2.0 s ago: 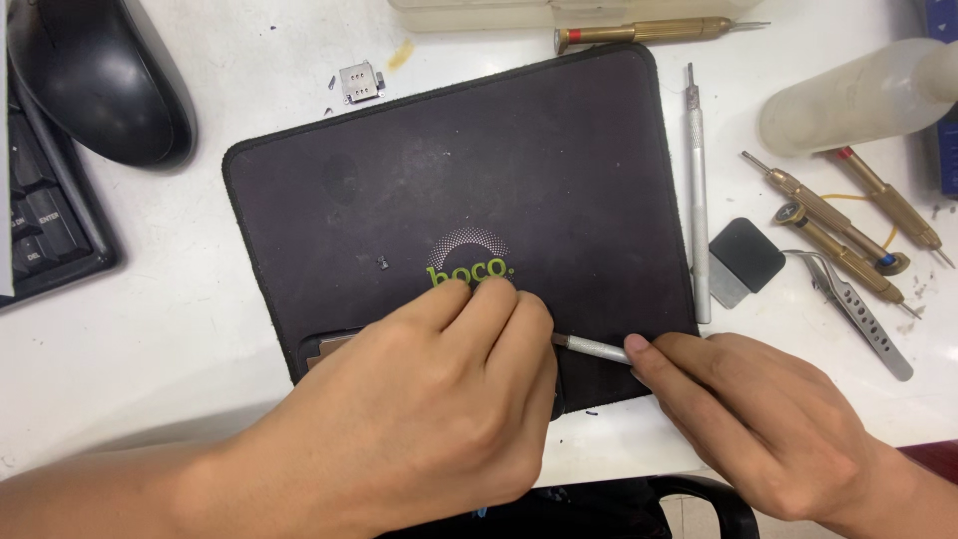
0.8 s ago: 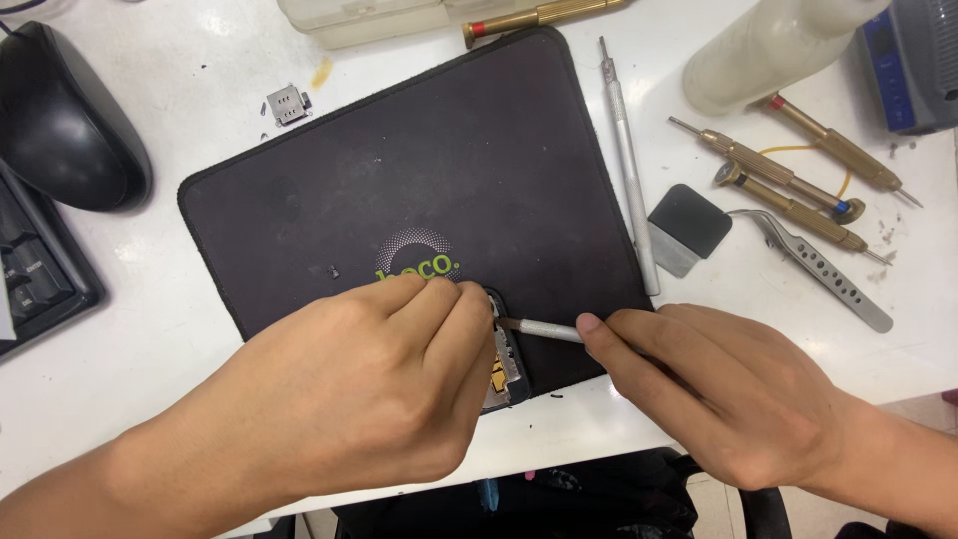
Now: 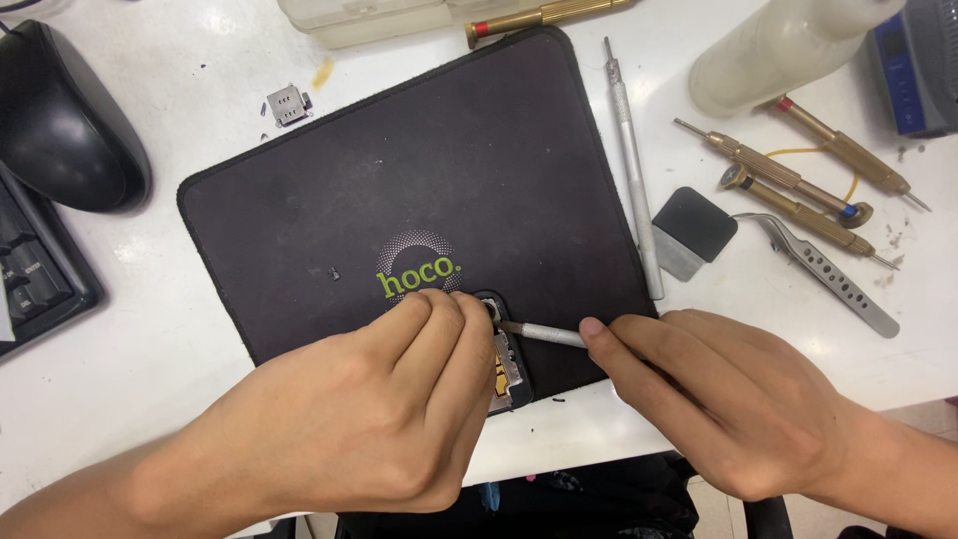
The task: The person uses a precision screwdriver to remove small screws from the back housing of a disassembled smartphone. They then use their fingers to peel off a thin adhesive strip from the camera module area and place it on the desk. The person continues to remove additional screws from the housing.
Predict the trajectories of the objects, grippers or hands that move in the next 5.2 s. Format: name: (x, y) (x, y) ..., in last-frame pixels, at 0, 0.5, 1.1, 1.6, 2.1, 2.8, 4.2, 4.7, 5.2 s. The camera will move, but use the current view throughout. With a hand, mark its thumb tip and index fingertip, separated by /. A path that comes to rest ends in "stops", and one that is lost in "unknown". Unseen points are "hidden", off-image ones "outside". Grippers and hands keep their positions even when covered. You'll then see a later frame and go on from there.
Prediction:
smartphone back housing: (406, 373) (406, 373) (406, 373) (406, 373) (400, 372) (379, 385) stops
silver precision tool: (609, 346) (610, 347) (611, 348) (611, 343) (621, 350) (664, 351) (545, 233) stops
left hand: (442, 359)/(443, 322) (451, 355)/(448, 318) (466, 380)/(454, 317) (446, 437)/(442, 343) (432, 457)/(433, 351) (405, 438)/(436, 366) (406, 439)/(441, 358) (396, 427)/(425, 355) (397, 423)/(428, 354)
right hand: (620, 361)/(600, 317) (623, 361)/(601, 319) (621, 364)/(601, 317) (610, 358)/(595, 321) (621, 370)/(605, 326) (668, 360)/(647, 320) (539, 331)/(536, 281) (488, 342)/(483, 331) (485, 328)/(488, 336)

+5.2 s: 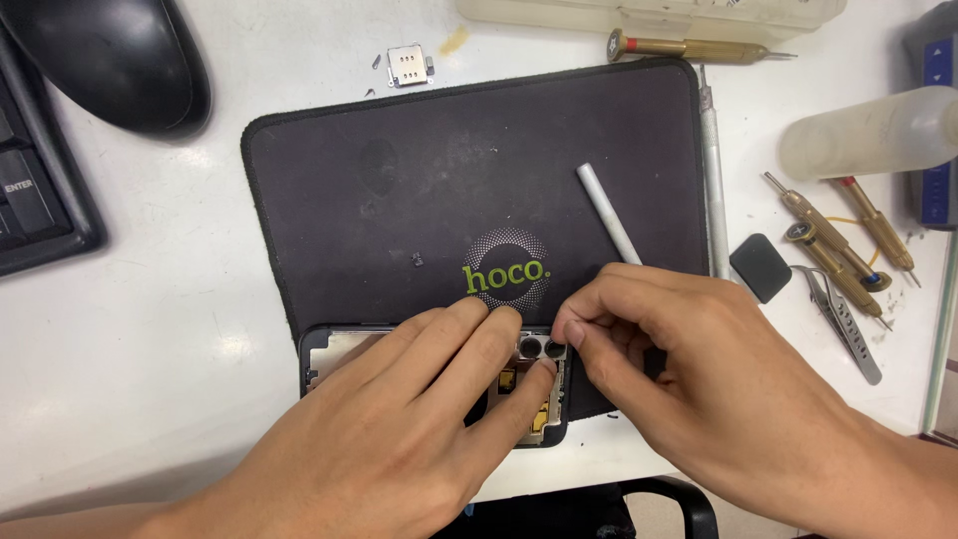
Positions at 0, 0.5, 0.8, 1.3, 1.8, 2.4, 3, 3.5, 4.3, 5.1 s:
smartphone back housing: (434, 386) (434, 386) (434, 386) (434, 386) (434, 386) (434, 386) (465, 386) (498, 396) (473, 387) (459, 385)
silver precision tool: (629, 255) (629, 255) (629, 255) (629, 255) (629, 255) (629, 255) (629, 255) (832, 376) (741, 402) (701, 369)
left hand: (503, 433)/(535, 362) (513, 435)/(538, 359) (505, 436)/(538, 357) (495, 439)/(543, 357) (506, 461)/(547, 353) (493, 468)/(536, 347) (534, 475)/(537, 354) (453, 295)/(505, 249) (549, 464)/(559, 349) (540, 464)/(553, 344)
right hand: (576, 339)/(566, 346) (576, 342)/(577, 352) (569, 339)/(575, 344) (577, 339)/(572, 344) (575, 334)/(572, 343) (589, 342)/(575, 347) (659, 309)/(693, 252) (782, 374)/(798, 355) (701, 376)/(846, 360) (709, 361)/(750, 350)

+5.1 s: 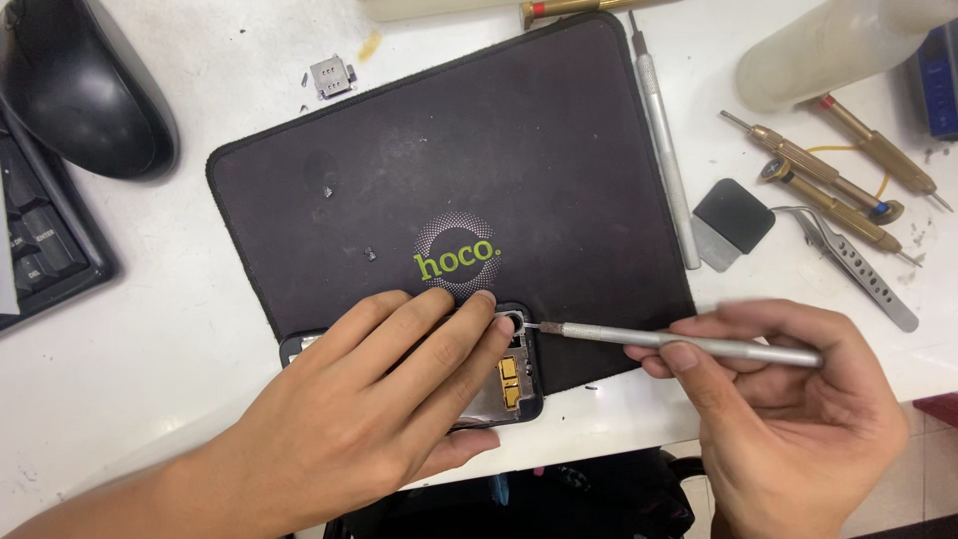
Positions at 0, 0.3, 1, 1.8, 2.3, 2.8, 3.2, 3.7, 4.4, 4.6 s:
silver precision tool: (681, 343) (653, 353) (646, 348) (625, 372) (628, 370) (628, 370) (627, 369) (635, 372) (639, 379) (638, 380)
left hand: (492, 446)/(492, 328) (484, 416)/(496, 324) (477, 347)/(498, 323) (479, 357)/(465, 354) (491, 359)/(486, 333) (500, 365)/(490, 322) (491, 361)/(492, 328) (486, 356)/(496, 325) (490, 368)/(504, 336) (492, 367)/(506, 338)
right hand: (683, 332)/(726, 317) (658, 355)/(668, 325) (656, 353)/(659, 328) (630, 378)/(635, 352) (629, 376)/(637, 350) (629, 379)/(636, 350) (631, 383)/(643, 353) (641, 390)/(649, 355) (639, 389)/(652, 362) (638, 396)/(654, 368)

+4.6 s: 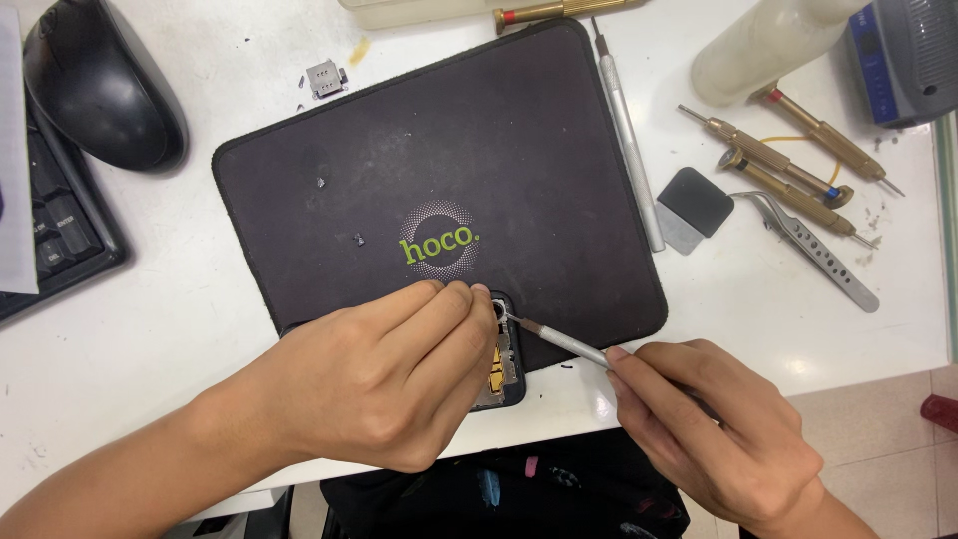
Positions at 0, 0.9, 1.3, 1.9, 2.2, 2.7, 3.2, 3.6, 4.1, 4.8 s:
silver precision tool: (612, 362) (619, 352) (616, 356) (617, 355) (618, 355) (619, 357) (613, 366) (590, 388) (590, 394) (587, 396)
left hand: (467, 342)/(479, 313) (487, 349)/(482, 307) (493, 364)/(486, 308) (484, 357)/(481, 314) (473, 348)/(475, 312) (473, 352)/(473, 317) (471, 350)/(479, 310) (460, 428)/(465, 329) stops
right hand: (611, 376)/(622, 346) (622, 362)/(619, 331) (615, 364)/(618, 336) (619, 364)/(622, 338) (620, 365)/(623, 337) (621, 365)/(624, 339) (610, 371)/(614, 342) (589, 397)/(596, 375) (586, 398)/(592, 386) (586, 405)/(598, 390)

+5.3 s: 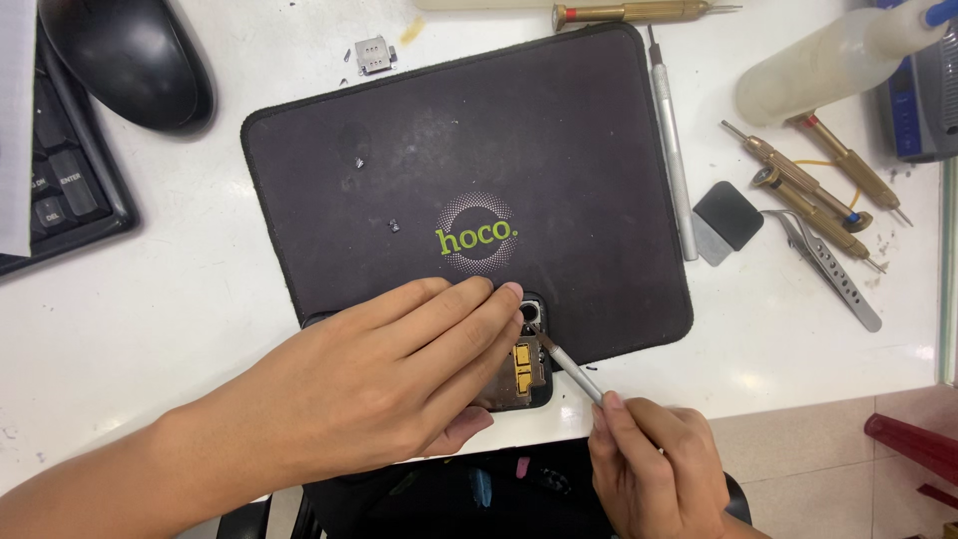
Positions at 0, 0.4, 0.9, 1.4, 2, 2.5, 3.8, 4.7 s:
right hand: (593, 404)/(612, 398) (595, 409)/(606, 397) (598, 403)/(616, 393) (598, 410)/(596, 384) (611, 415)/(596, 387) (603, 404)/(602, 380) (605, 404)/(599, 386) (605, 411)/(600, 383)

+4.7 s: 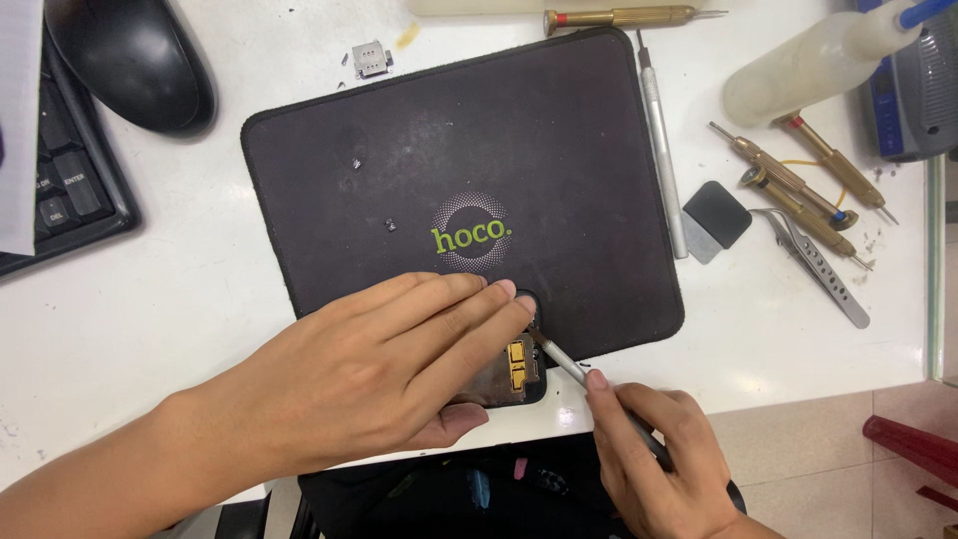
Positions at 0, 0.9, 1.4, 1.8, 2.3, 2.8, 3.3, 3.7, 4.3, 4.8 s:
smartphone back housing: (425, 356) (431, 367) (441, 358) (448, 361) (453, 374) (493, 368) (484, 362) (496, 362) stops
silver precision tool: (603, 398) (614, 381) (618, 348) (608, 338) (570, 336) (597, 329) (593, 350) (588, 350) (586, 362) (584, 365)
black hoco mat: (461, 217) (461, 217) (471, 239) (468, 250) (475, 247) (480, 242) (474, 236) stops
left hand: (488, 422)/(511, 306) (463, 437)/(505, 304) (485, 428)/(467, 265) (466, 433)/(412, 300) (466, 469)/(410, 321) (514, 448)/(438, 354) (438, 319)/(463, 255) (456, 323)/(467, 279) (443, 320)/(458, 295) (443, 315)/(464, 292)
right hand: (600, 407)/(594, 378) (605, 380)/(607, 348) (617, 346)/(626, 316) (609, 340)/(621, 310) (575, 339)/(584, 313) (596, 334)/(609, 307) (594, 358)/(595, 331) (593, 361)/(592, 332) (588, 383)/(581, 348) (592, 377)/(583, 348)

